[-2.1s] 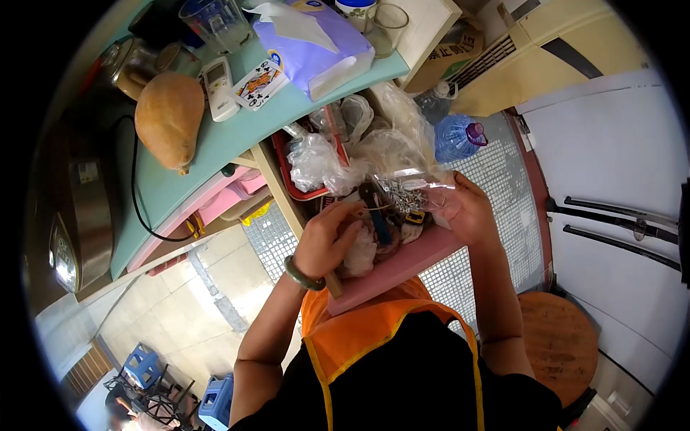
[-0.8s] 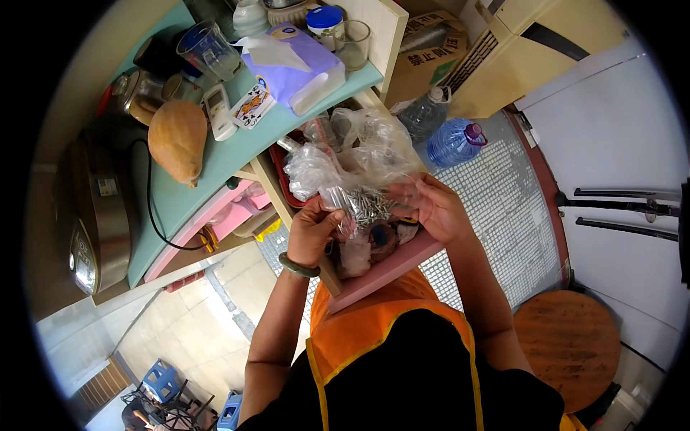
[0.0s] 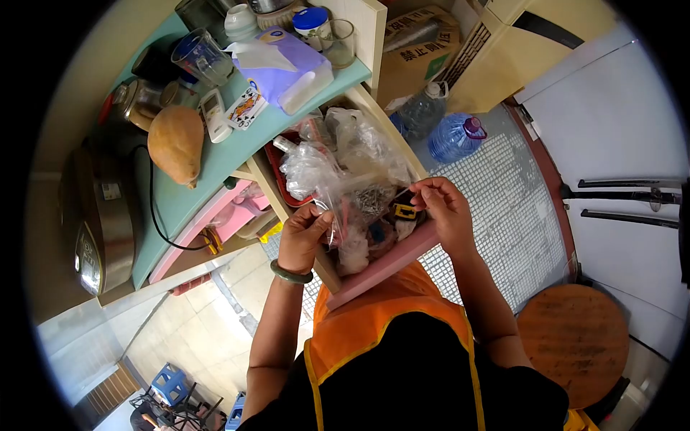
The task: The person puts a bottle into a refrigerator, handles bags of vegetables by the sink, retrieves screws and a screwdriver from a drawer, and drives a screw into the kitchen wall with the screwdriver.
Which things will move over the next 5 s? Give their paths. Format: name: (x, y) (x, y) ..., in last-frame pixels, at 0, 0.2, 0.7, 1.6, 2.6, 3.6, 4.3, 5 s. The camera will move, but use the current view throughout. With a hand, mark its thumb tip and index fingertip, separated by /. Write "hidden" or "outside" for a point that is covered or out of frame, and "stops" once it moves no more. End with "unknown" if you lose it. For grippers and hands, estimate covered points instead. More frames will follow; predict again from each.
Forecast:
clear plastic bag of screws: (363, 200) (357, 226) (372, 227) (368, 234) (376, 227) (383, 224) (381, 225) (384, 217)
left hand: (328, 214)/(327, 218) (357, 230)/(352, 232) (384, 253)/(378, 255) (358, 252)/(358, 212) (355, 236)/(348, 205) (366, 233)/(354, 206) (364, 232)/(356, 207) (359, 234)/(353, 203)
right hand: (426, 190)/(417, 187) (389, 238)/(394, 226) (389, 258)/(394, 253) (393, 226)/(400, 222) (424, 237)/(408, 224) (406, 233)/(402, 220) (412, 236)/(408, 222) (452, 209)/(437, 193)

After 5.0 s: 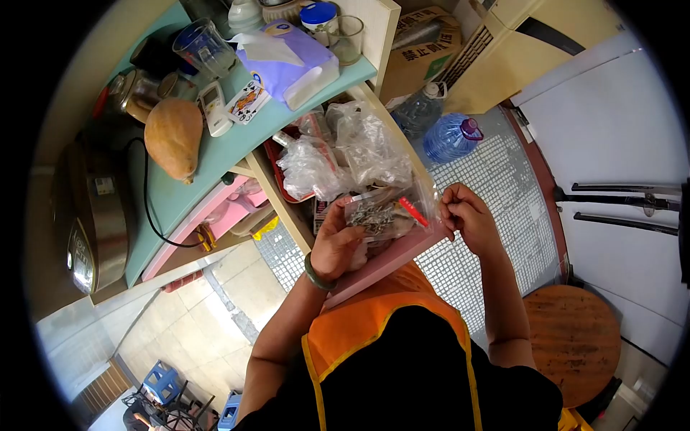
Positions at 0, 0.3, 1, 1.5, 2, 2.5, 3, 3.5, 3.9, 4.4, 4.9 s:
left hand: (360, 231)/(355, 200) (362, 224)/(358, 199) (361, 219)/(358, 199) (360, 218)/(358, 199) (360, 219)/(356, 199) (364, 227)/(352, 198) (364, 227)/(350, 199) (358, 223)/(351, 198) (361, 222)/(353, 207) (364, 220)/(363, 204) (344, 218)/(360, 198)
right hand: (453, 209)/(439, 192) (455, 200)/(438, 181) (442, 207)/(434, 207) (441, 188)/(434, 200) (442, 186)/(425, 197) (440, 193)/(431, 198) (433, 191)/(431, 197) (427, 188)/(427, 189) (424, 206)/(435, 202) (424, 229)/(404, 213) (430, 213)/(413, 198)

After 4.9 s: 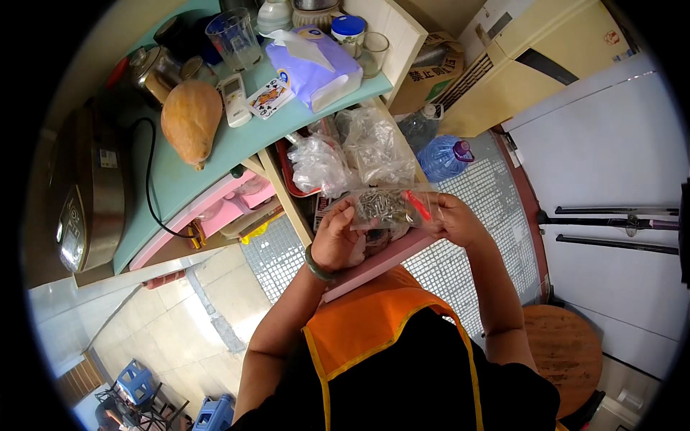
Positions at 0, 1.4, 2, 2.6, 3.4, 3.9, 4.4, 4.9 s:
clear plastic bag of screws: (388, 208) (388, 219) (379, 208) (377, 210) (355, 196) (327, 201) (327, 201) hidden
pink-fronted wooden drawer: (361, 201) (361, 201) (361, 201) (361, 201) (361, 201) (361, 201) (353, 189) (324, 152)
dark green-handled screwdriver: (237, 171) (237, 171) (237, 171) (237, 171) (237, 171) (237, 171) (236, 184) (237, 190)
left hand: (351, 209)/(365, 193) (376, 228)/(371, 205) (365, 216)/(361, 195) (365, 213)/(370, 196) (355, 219)/(359, 211) (328, 229)/(324, 224) (255, 184)/(239, 185) (250, 183)/(237, 189)
right hand: (427, 212)/(412, 198) (409, 212)/(400, 206) (405, 207)/(402, 201) (428, 189)/(424, 190) (378, 215)/(384, 210) (366, 231)/(371, 227) (363, 257)/(361, 252) (322, 172)/(321, 171)

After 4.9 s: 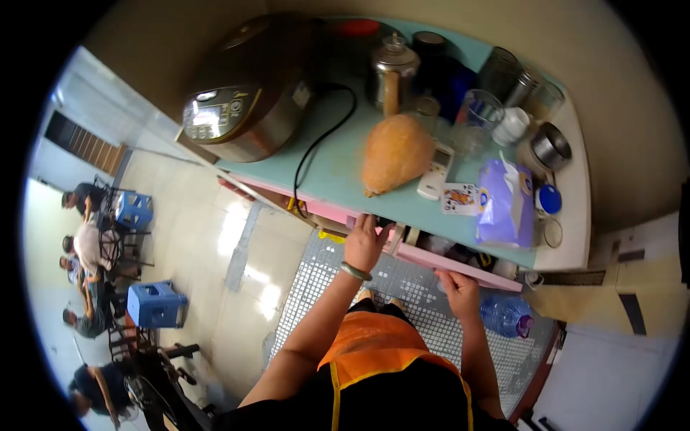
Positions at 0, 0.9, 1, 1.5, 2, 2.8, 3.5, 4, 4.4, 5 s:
pink-fronted wooden drawer: (455, 260) (437, 255) (437, 255) hidden hidden hidden hidden hidden hidden hidden
dark green-handled screwdriver: (378, 225) (334, 280) (319, 301) (189, 311) (123, 228) (117, 162) (110, 147) (106, 145) (98, 157) (84, 181)
left hand: (390, 228)/(377, 221) (314, 304)/(322, 308) (299, 326)/(311, 327) (195, 293)/(213, 282) (148, 248)/(148, 248) (105, 178)/(106, 177) (103, 158)/(104, 157) (99, 153)/(100, 152) (93, 168)/(94, 168) (81, 188)/(82, 188)
right hand: (443, 274)/(442, 271) (370, 301)/(364, 293) (343, 317)/(335, 300) (182, 322)/(182, 316) (126, 236)/(129, 237) (118, 165)/(119, 165) (111, 148)/(112, 148) (107, 146)/(108, 146) (99, 159)/(100, 158) (85, 181)/(86, 180)

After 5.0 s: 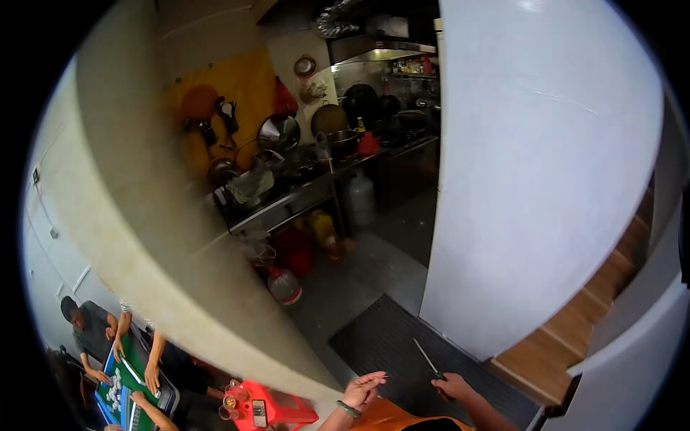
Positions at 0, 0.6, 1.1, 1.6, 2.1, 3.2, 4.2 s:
dark green-handled screwdriver: (438, 374) (371, 211) (351, 162) (342, 137) (314, 129) (290, 140) (286, 141)
small metal screw: hidden hidden hidden (310, 135) (290, 129) (273, 138) (273, 139)
left hand: (376, 379)/(383, 374) (328, 210)/(335, 212) (324, 176)/(326, 178) (309, 137)/(311, 138) (288, 128)/(289, 129) (270, 137)/(271, 138) (268, 138)/(271, 138)
right hand: (433, 382)/(440, 388) (370, 215)/(374, 219) (352, 163)/(354, 167) (347, 139)/(346, 139) (319, 129)/(318, 128) (293, 140)/(294, 139) (290, 143)/(291, 140)

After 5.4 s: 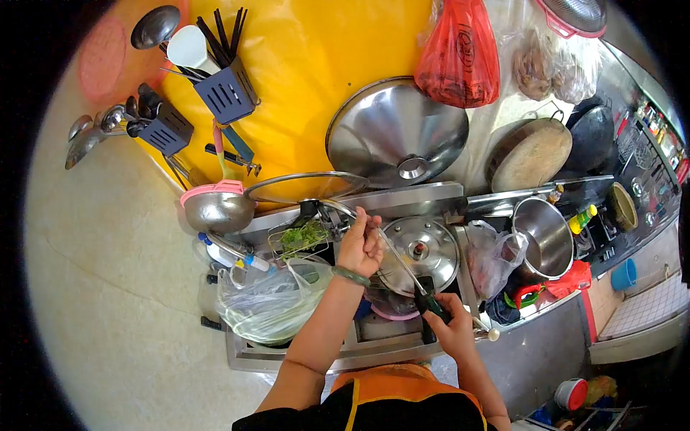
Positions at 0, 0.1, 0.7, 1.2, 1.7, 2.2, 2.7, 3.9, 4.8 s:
dark green-handled screwdriver: (419, 289) (420, 290) (439, 278) (437, 228) (453, 180) (527, 318) (530, 327) (442, 274) (425, 307)
small metal screw: (374, 224) (373, 223) hidden hidden hidden (367, 272) hidden (421, 291) (363, 252)
left hand: (354, 209)/(367, 221) (351, 207)/(365, 221) (336, 157)/(351, 160) (332, 78)/(341, 88) (338, 53)/(350, 54) (362, 250)/(368, 265) (394, 264)/(401, 275) (411, 293)/(416, 291) (363, 251)/(369, 254)
right hand: (427, 315)/(436, 300) (428, 318)/(436, 303) (446, 305)/(451, 288) (446, 259)/(454, 239) (457, 215)/(465, 192) (528, 332)/(528, 330) (531, 338)/(527, 338) (431, 294)/(432, 294) (437, 325)/(436, 305)

